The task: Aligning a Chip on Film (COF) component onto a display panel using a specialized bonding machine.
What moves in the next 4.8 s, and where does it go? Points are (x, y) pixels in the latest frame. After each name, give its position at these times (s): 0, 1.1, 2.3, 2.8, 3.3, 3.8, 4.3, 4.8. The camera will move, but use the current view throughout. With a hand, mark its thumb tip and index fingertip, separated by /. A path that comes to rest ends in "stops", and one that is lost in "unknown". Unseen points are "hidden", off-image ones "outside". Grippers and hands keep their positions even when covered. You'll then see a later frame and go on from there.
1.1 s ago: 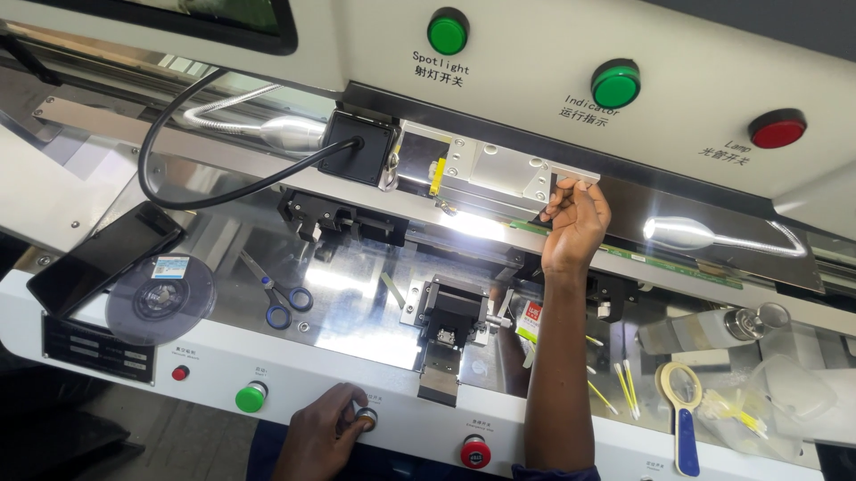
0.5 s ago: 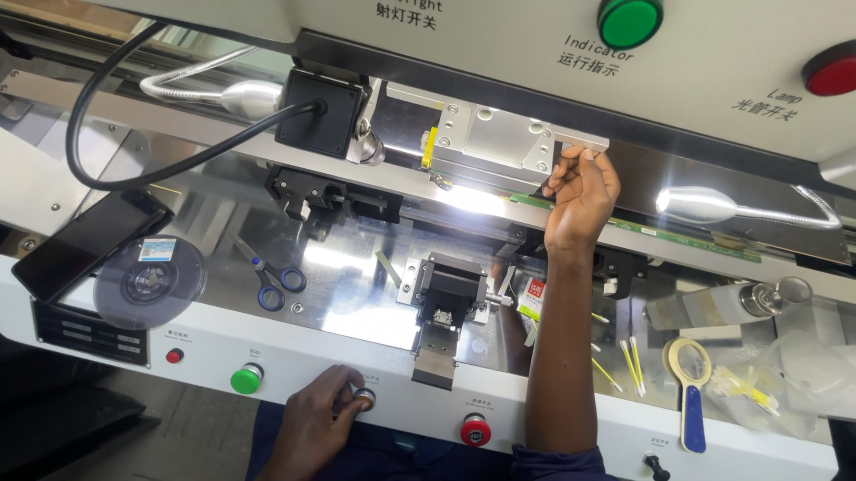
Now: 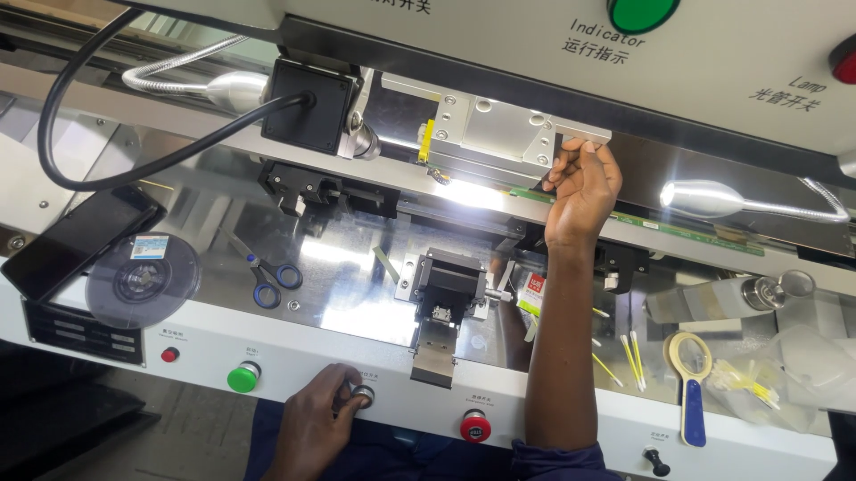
dark display panel with green circuit strip: (642, 176) (642, 176) (619, 159) (621, 154) stops
left hand: (366, 400)/(358, 386) (370, 397)/(360, 385) (373, 154)/(374, 136) (371, 147)/(371, 138) (373, 145)/(376, 129) stops
right hand: (586, 148)/(566, 149) (611, 166)/(605, 176) (681, 204)/(673, 207) (683, 198)/(670, 192) (678, 197)/(668, 185) stops

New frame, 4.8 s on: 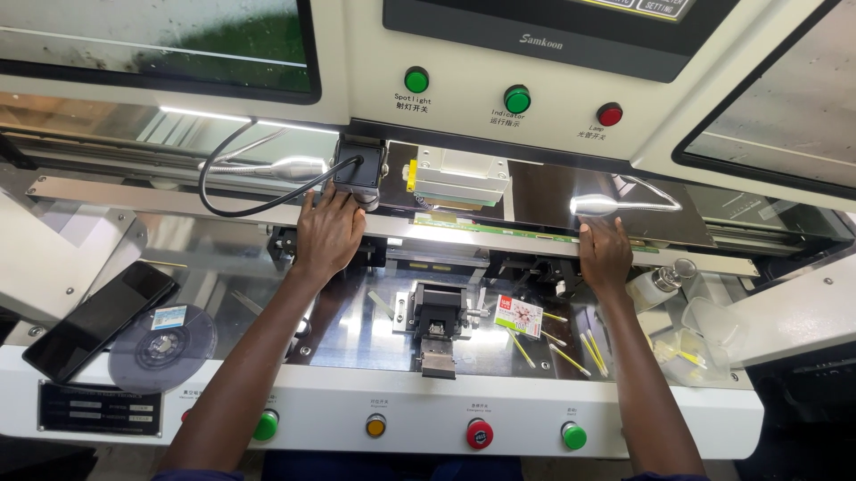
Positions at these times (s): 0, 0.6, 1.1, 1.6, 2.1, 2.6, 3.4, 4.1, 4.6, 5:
left hand: (358, 213)/(358, 199) (359, 214)/(358, 195) (374, 421)/(369, 417) (379, 431)/(363, 424) (379, 435)/(365, 422) (379, 437)/(364, 423) (381, 435)/(367, 422) (382, 429)/(368, 421) stops
right hand: (585, 222)/(577, 215) (584, 222)/(578, 217) (587, 228)/(575, 213) (531, 196)/(506, 188) (527, 182)/(505, 183) (527, 184)/(509, 185) stops

